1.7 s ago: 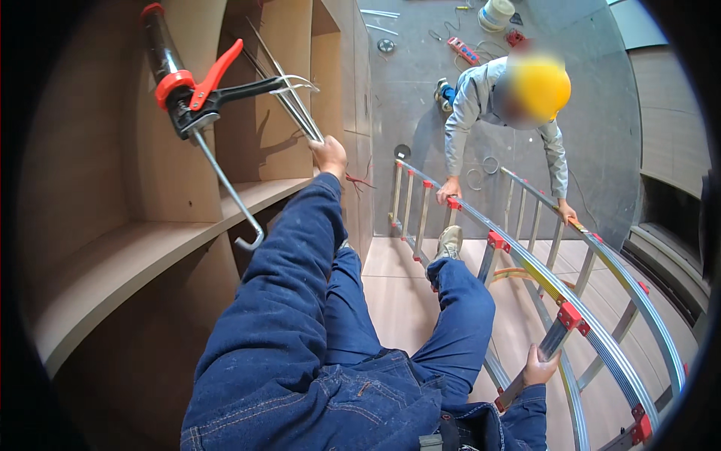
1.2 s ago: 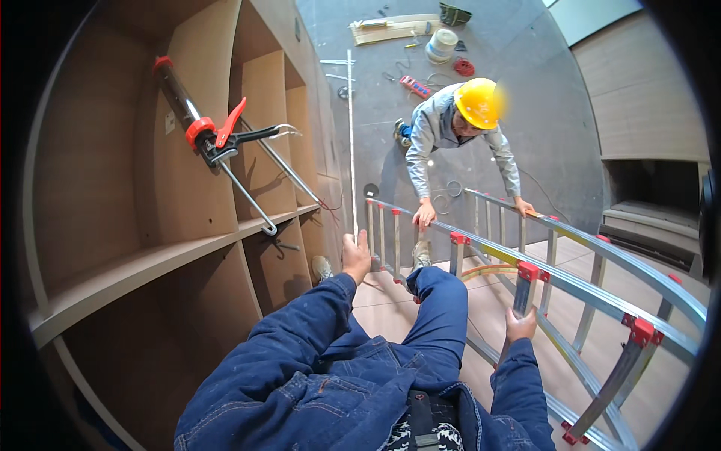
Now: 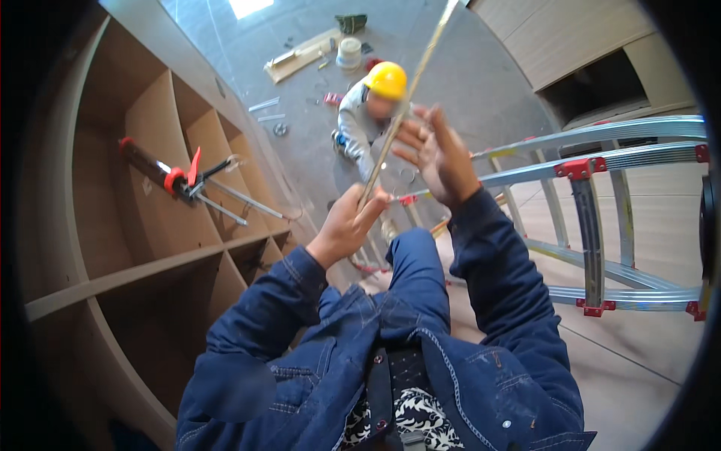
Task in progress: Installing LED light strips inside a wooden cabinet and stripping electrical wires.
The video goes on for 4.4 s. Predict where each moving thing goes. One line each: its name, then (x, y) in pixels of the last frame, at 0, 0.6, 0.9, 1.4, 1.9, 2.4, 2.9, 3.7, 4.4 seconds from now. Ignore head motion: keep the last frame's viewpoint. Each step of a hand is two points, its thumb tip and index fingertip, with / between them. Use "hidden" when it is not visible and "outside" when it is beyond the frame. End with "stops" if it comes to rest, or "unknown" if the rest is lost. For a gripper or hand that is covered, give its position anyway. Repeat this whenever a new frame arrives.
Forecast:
LED strip in aluminium channel: (403, 107) (418, 133) (417, 133) (420, 131) (399, 137) (396, 136) (411, 93) (424, 86) (400, 87)
left hand: (382, 197)/(371, 208) (364, 199)/(375, 203) (368, 202)/(376, 204) (370, 197)/(377, 200) (363, 185)/(373, 188) (350, 180)/(364, 183) (373, 184)/(382, 188) (330, 231)/(335, 239) (321, 244)/(324, 248)
right hand: (431, 113)/(409, 112) (449, 75)/(427, 74) (448, 78)/(428, 76) (450, 78)/(431, 76) (429, 69)/(414, 71) (424, 72)/(409, 75) (398, 93)/(390, 97) (409, 115)/(404, 112) (384, 145)/(381, 137)

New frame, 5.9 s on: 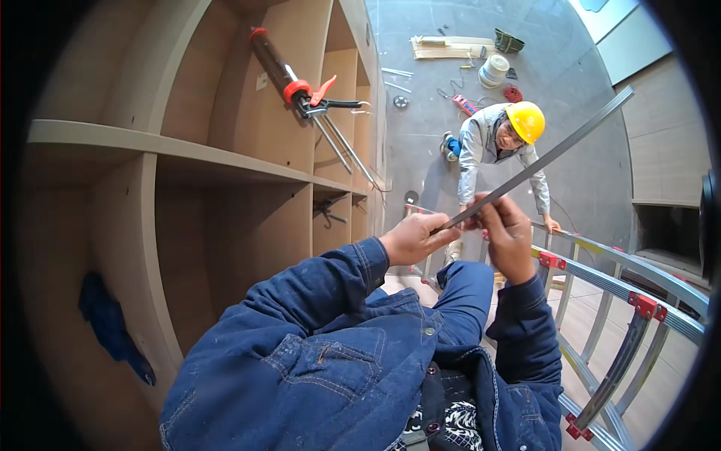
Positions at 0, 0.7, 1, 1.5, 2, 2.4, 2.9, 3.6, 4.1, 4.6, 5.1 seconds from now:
LED strip in aluminium channel: (524, 176) (482, 183) (504, 192) (440, 198) (405, 208) (392, 216) (378, 209) (374, 188) (447, 157) (501, 160) (428, 95)
black wire stripper pliers: (327, 210) (327, 210) (327, 210) (327, 210) (327, 210) (334, 210) (350, 227) (464, 248) (635, 271) (620, 259) (635, 247)
left hand: (456, 234)/(447, 239) (436, 231)/(425, 242) (457, 229)/(444, 240) (400, 241)/(387, 255) (360, 252)/(351, 264) (342, 258)/(339, 260) (332, 256)/(330, 250) (320, 231)/(317, 228) (374, 205)/(365, 207) (424, 200)/(405, 198) (338, 184)/(326, 191)
right hand: (483, 208)/(475, 199) (447, 282)/(445, 276) (435, 270)/(434, 263) (379, 244)/(379, 240) (349, 229)/(351, 228) (338, 217)/(341, 219) (353, 251)/(355, 255) (449, 285)/(451, 282) (602, 278)/(609, 260) (615, 268)/(615, 263) (639, 258)/(639, 253)

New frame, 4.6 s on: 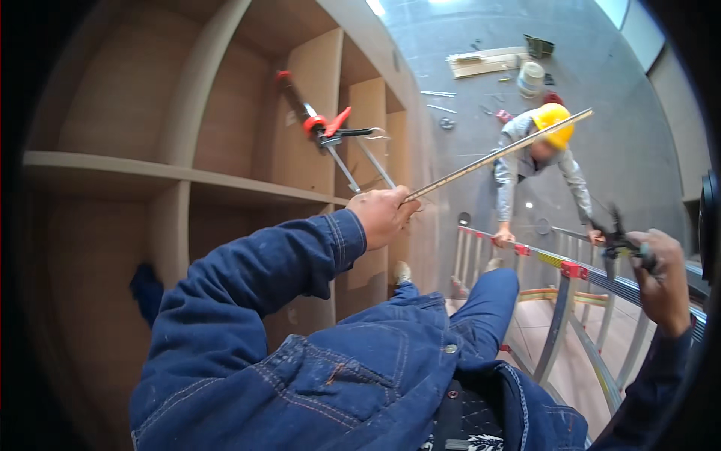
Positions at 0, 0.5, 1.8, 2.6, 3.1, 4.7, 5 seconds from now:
LED strip in aluminium channel: (490, 159) (388, 110) (343, 108) (352, 76) (387, 44) (355, 143) (341, 144)
black wire stripper pliers: (618, 240) (643, 225) (667, 209) (683, 208) (658, 260) (356, 4) (324, 42)
left hand: (414, 205)/(401, 206) (319, 190)/(313, 197) (315, 162)/(296, 184) (310, 144)/(297, 160) (310, 149)/(307, 150) (335, 173)/(337, 195) (321, 157)/(333, 192)
right hand: (632, 261)/(632, 256) (663, 245)/(663, 239) (671, 248)/(664, 255) (676, 239)/(669, 243) (650, 296)/(637, 281) (381, 96)/(383, 101) (380, 148)/(398, 136)

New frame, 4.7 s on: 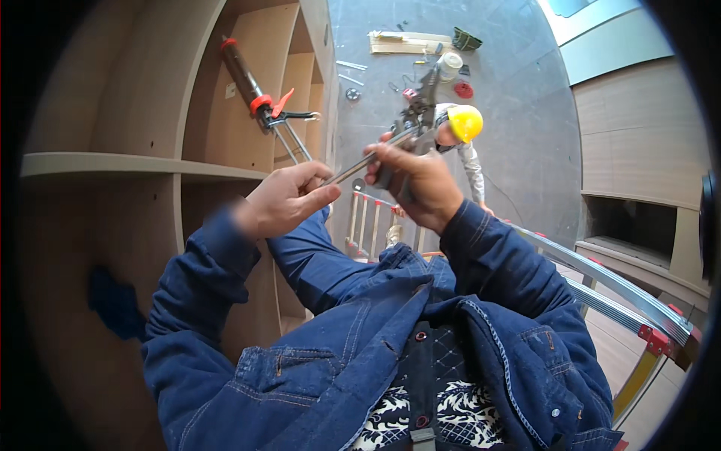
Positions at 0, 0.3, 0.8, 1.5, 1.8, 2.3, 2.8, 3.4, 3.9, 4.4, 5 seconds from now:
LED strip in aluminium channel: (351, 169) (336, 165) (332, 159) (334, 163) (335, 165) (331, 157) (334, 162) (333, 159) stops
black wire stripper pliers: (419, 118) (392, 125) (438, 140) (436, 147) (436, 148) (449, 142) (441, 142) (435, 141) (431, 141) (425, 139) (437, 135)
left hand: (331, 187)/(325, 200) (325, 176)/(322, 197) (319, 168)/(311, 204) (320, 169)/(305, 208) (319, 170)/(305, 210) (316, 161)/(303, 206) (318, 165)/(302, 205) stops
right hand: (383, 146)/(377, 144) (371, 177)/(376, 163) (458, 160)/(459, 132) (466, 160)/(458, 132) (468, 162)/(460, 133) (464, 154)/(466, 130) (473, 160)/(467, 132) (470, 161)/(463, 130) (469, 159)/(462, 132) (466, 157)/(458, 132) (476, 151)/(467, 124)

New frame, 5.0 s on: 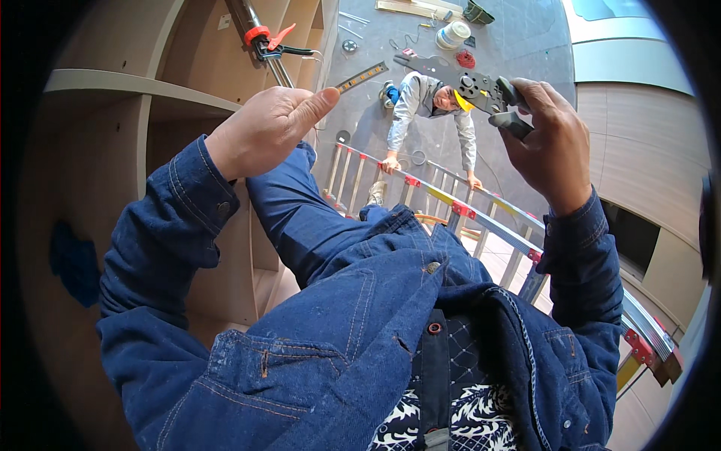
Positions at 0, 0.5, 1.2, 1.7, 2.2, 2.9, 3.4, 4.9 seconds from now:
LED strip in aluminium channel: (349, 83) (349, 84) (350, 88) (354, 90) (357, 105) (362, 132) (360, 98) (366, 112)
black wire stripper pliers: (475, 88) (468, 91) (487, 88) (482, 92) (479, 97) (482, 108) (485, 91) (492, 97)
left hand: (334, 91)/(297, 135) (335, 90)/(296, 136) (337, 94)/(298, 137) (339, 98)/(300, 136) (342, 112)/(301, 145) (349, 136)/(306, 163) (345, 109)/(302, 145) (349, 120)/(310, 152)
right hand: (514, 117)/(513, 86) (508, 118)/(505, 85) (515, 114)/(513, 87) (531, 115)/(520, 72) (534, 102)/(513, 58) (535, 91)/(515, 65) (535, 98)/(524, 70) (542, 88)/(527, 61)

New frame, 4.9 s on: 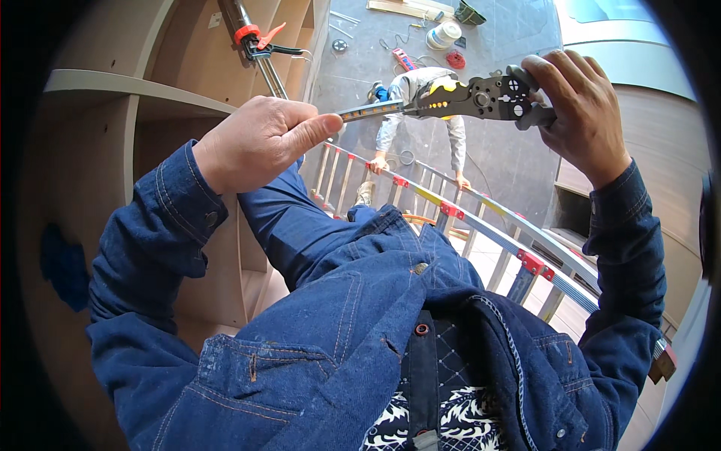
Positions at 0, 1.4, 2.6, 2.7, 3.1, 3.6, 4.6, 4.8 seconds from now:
LED strip in aluminium channel: (357, 113) (352, 112) (352, 109) (352, 110) (351, 108) (348, 94) (351, 111) (351, 115)
left hand: (339, 121)/(299, 154) (337, 119)/(297, 154) (334, 117)/(297, 151) (334, 118)/(295, 151) (334, 115)/(296, 150) (328, 106)/(292, 140) (332, 121)/(297, 151) (333, 123)/(295, 155)
right hand: (535, 90)/(521, 63) (540, 88)/(528, 56) (533, 84)/(521, 52) (530, 81)/(521, 53) (536, 84)/(520, 53) (528, 116)/(525, 78) (520, 94)/(515, 68) (523, 90)/(519, 69)

